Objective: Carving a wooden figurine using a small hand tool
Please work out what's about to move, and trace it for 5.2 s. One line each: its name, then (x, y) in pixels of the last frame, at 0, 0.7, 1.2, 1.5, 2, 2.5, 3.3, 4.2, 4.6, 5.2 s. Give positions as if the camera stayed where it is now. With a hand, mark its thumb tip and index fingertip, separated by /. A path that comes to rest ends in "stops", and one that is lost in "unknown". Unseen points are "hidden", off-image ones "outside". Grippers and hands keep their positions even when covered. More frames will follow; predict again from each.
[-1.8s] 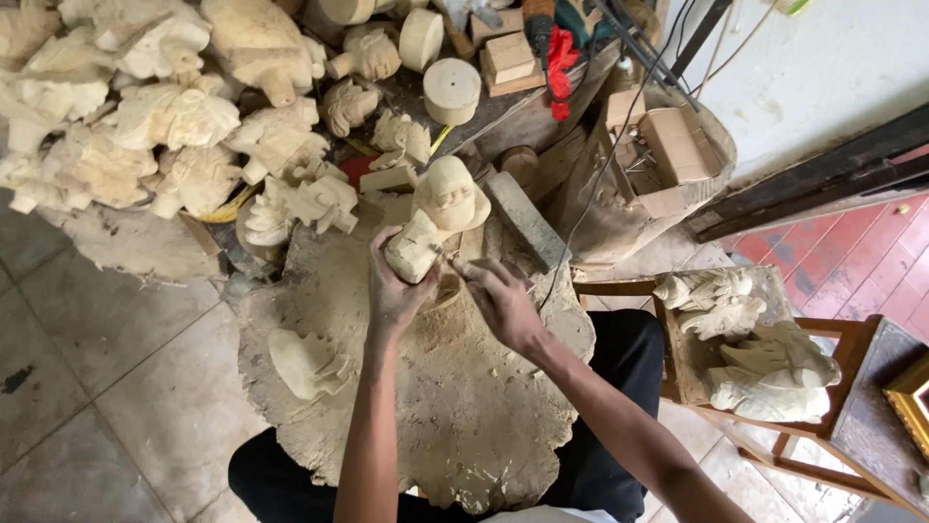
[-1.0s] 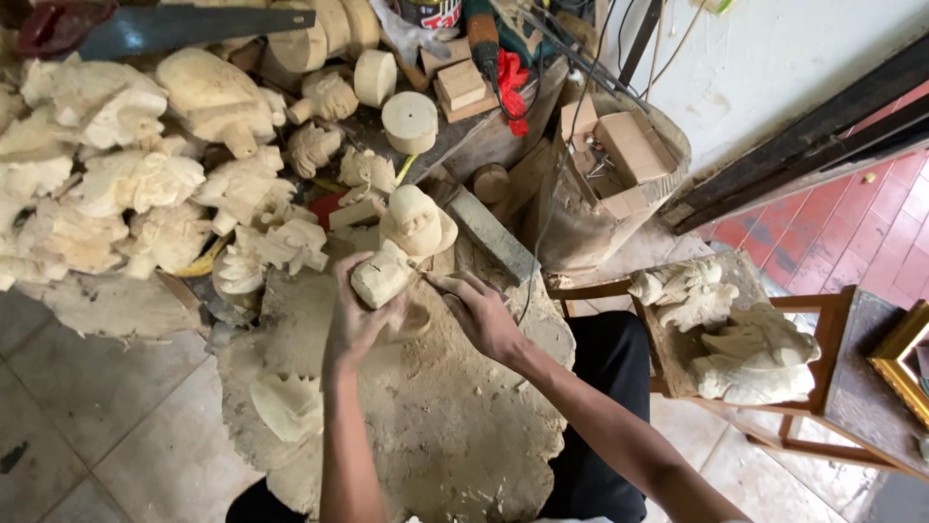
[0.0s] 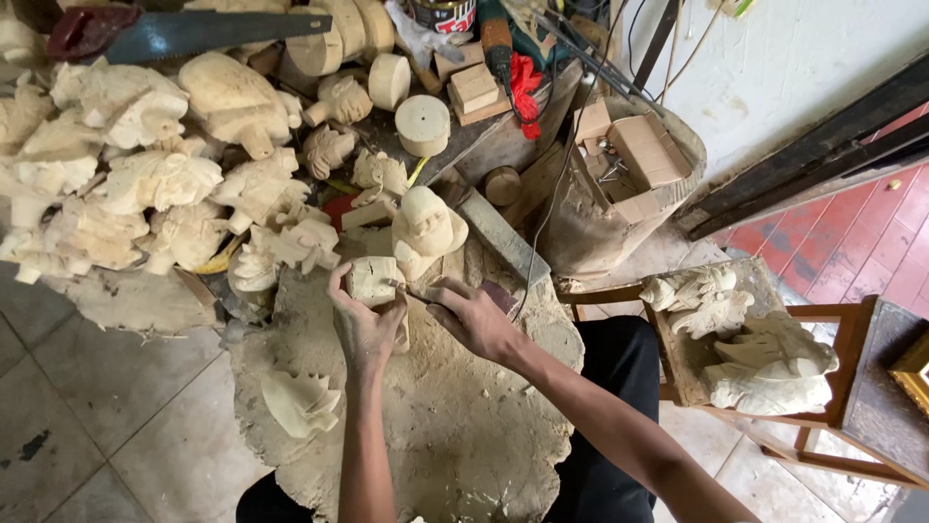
wooden head carving with a flat blocky end: (377, 288) (389, 293) (391, 286) (398, 283) (402, 278) (404, 278) (408, 281) (404, 280) stops
black corded rotary carving tool: (436, 302) (448, 293) (446, 296) (447, 294) (450, 290) (448, 293) (450, 298) (443, 302) (439, 301) (433, 301)
left hand: (406, 292)/(347, 265) (415, 296)/(367, 248) (413, 296)/(367, 246) (420, 294)/(376, 242) (427, 290)/(375, 244) (432, 291)/(375, 246) (433, 296)/(383, 249) (428, 292)/(375, 247) stops
right hand: (433, 312)/(424, 305) (441, 297)/(434, 289) (442, 302)/(432, 298) (440, 298)/(432, 290) (444, 294)/(436, 286) (440, 298)/(434, 288) (440, 302)/(436, 292) (434, 305)/(427, 295) (430, 305)/(423, 296) (428, 309)/(418, 301)

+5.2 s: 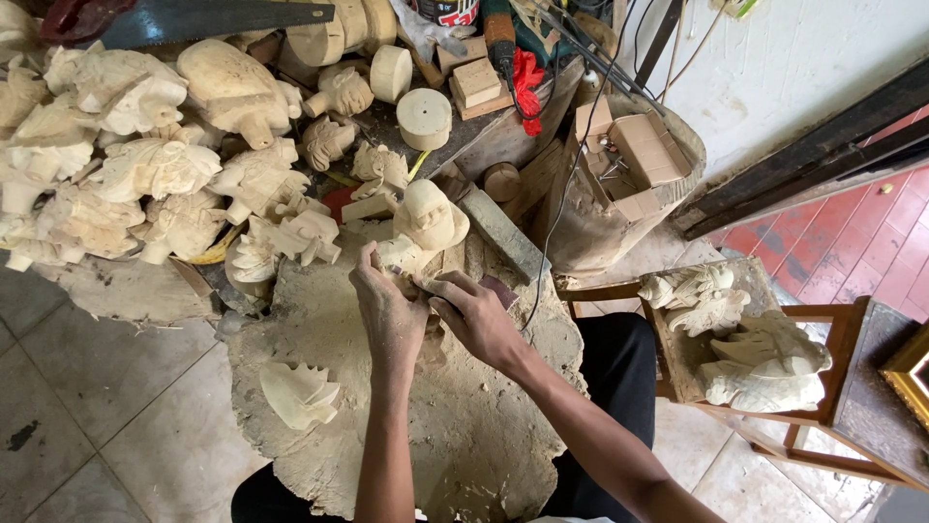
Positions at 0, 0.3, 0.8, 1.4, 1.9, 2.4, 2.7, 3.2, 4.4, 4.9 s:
wooden head carving with a flat blocky end: (405, 270) (406, 274) (405, 272) (404, 272) (405, 270) (396, 296) (387, 300) (389, 295) stops
black corded rotary carving tool: (438, 296) (454, 288) (448, 291) (446, 298) (444, 298) (451, 291) (460, 290) (453, 294) stops
left hand: (427, 287)/(374, 242) (430, 289)/(377, 241) (432, 289)/(377, 240) (430, 288)/(376, 239) (430, 281)/(378, 237) (420, 312)/(369, 244) (411, 305)/(366, 236) (408, 299)/(376, 236) stops
right hand: (433, 304)/(423, 296) (446, 295)/(442, 284) (440, 296)/(434, 285) (434, 300)/(428, 291) (436, 302)/(431, 295) (447, 306)/(439, 279) (448, 305)/(443, 276) (445, 301)/(440, 289) (440, 303)/(432, 292) (439, 296)/(431, 286)

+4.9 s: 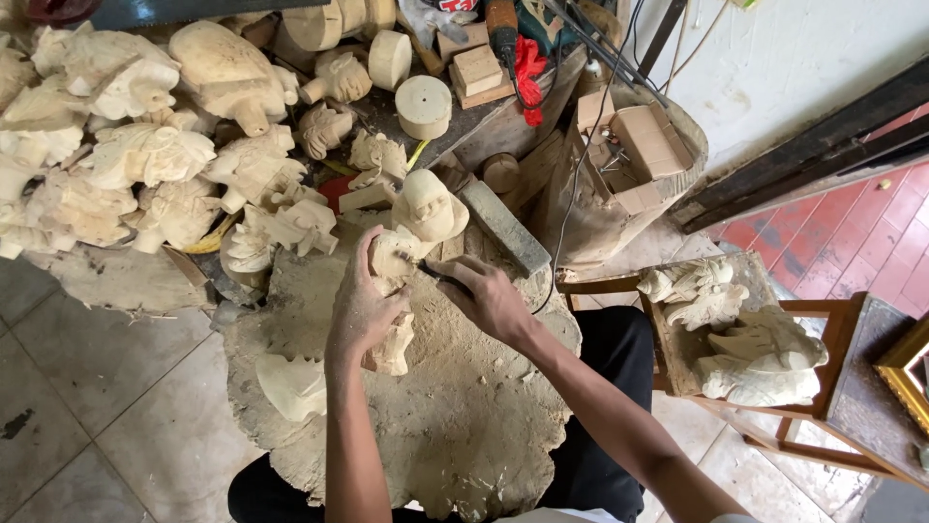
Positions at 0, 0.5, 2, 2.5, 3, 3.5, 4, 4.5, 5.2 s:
black corded rotary carving tool: (450, 280) (456, 278) (444, 288) (447, 288) (446, 295) (444, 292) (448, 292) (446, 302) (454, 284)
left hand: (413, 289)/(382, 224) (422, 304)/(391, 238) (416, 303)/(381, 237) (424, 306)/(394, 237) (424, 306)/(394, 238) (419, 300)/(386, 234) (418, 301)/(386, 234) (409, 303)/(375, 237) (417, 303)/(382, 236)
right hand: (441, 288)/(433, 277) (447, 285)/(443, 272) (434, 294)/(431, 283) (435, 292)/(432, 282) (435, 297)/(428, 284) (435, 300)/(430, 287) (436, 298)/(430, 284) (436, 307)/(430, 298) (446, 289)/(442, 281)

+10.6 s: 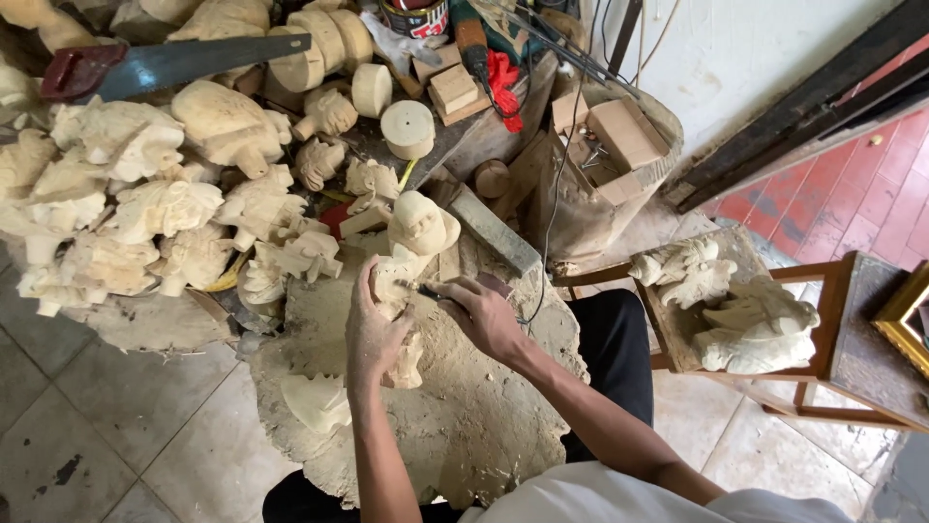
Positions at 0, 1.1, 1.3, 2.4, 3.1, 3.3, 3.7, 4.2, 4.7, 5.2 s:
wooden head carving with a flat blocky end: (393, 305) (384, 314) (385, 313) (385, 314) (415, 296) (423, 292) (417, 288) (384, 290) (369, 284) (375, 291)
black corded rotary carving tool: (444, 299) (442, 311) (442, 315) (452, 290) (472, 262) (471, 260) (463, 257) (450, 264) (442, 275) (446, 271)
left hand: (416, 311)/(377, 256) (366, 285)/(357, 256) (364, 282)/(361, 254) (382, 289)/(365, 259) (431, 313)/(405, 261) (437, 315)/(415, 261) (449, 300)/(391, 282) (395, 320)/(365, 274) (388, 312)/(324, 267) (407, 352)/(338, 321)
right hand: (441, 305)/(436, 297) (439, 319)/(432, 310) (437, 321)/(432, 312) (443, 297)/(436, 283) (466, 279)/(471, 263) (471, 290)/(473, 253) (469, 291)/(464, 245) (473, 296)/(448, 248) (457, 297)/(441, 268) (469, 297)/(448, 259)

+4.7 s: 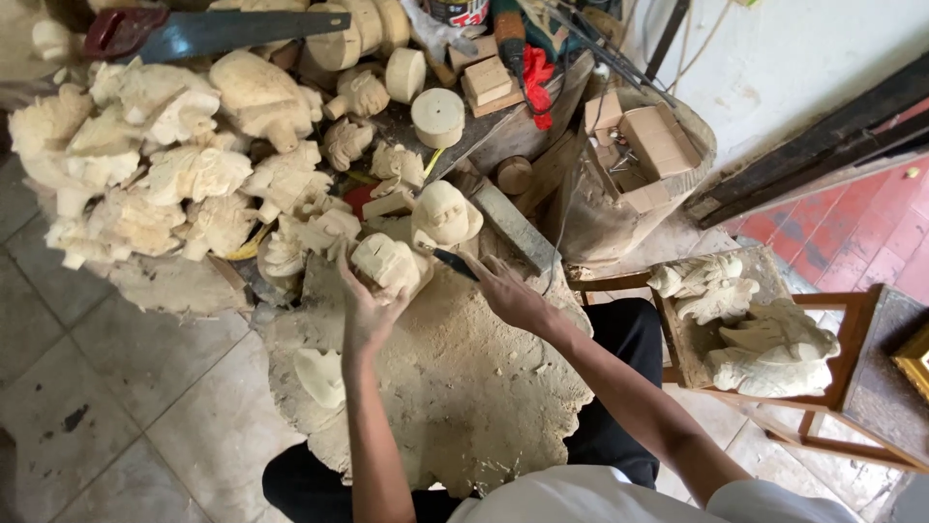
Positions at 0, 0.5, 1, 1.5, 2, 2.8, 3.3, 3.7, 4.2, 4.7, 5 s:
wooden head carving with a jagged headdress: (327, 228) (327, 228) (327, 228) (327, 228) (331, 226) (322, 209) (328, 177) (436, 242) (464, 328) (442, 325) (443, 334)
left hand: (407, 295)/(348, 244) (421, 337)/(356, 298) (410, 347)/(340, 309) (333, 282)/(279, 243) (357, 267)/(295, 216) (322, 233)/(288, 188) (345, 226)/(291, 141) (460, 302)/(417, 214) (495, 358)/(448, 298) (423, 340)/(396, 325) (418, 317)/(352, 279)
right hand: (474, 287)/(461, 256) (485, 288)/(468, 249) (468, 293)/(460, 247) (349, 204)/(339, 155) (359, 245)/(363, 218) (344, 217)/(338, 190) (366, 194)/(357, 168) (463, 280)/(460, 240) (484, 348)/(482, 324) (459, 309)/(452, 282) (422, 306)/(402, 243)

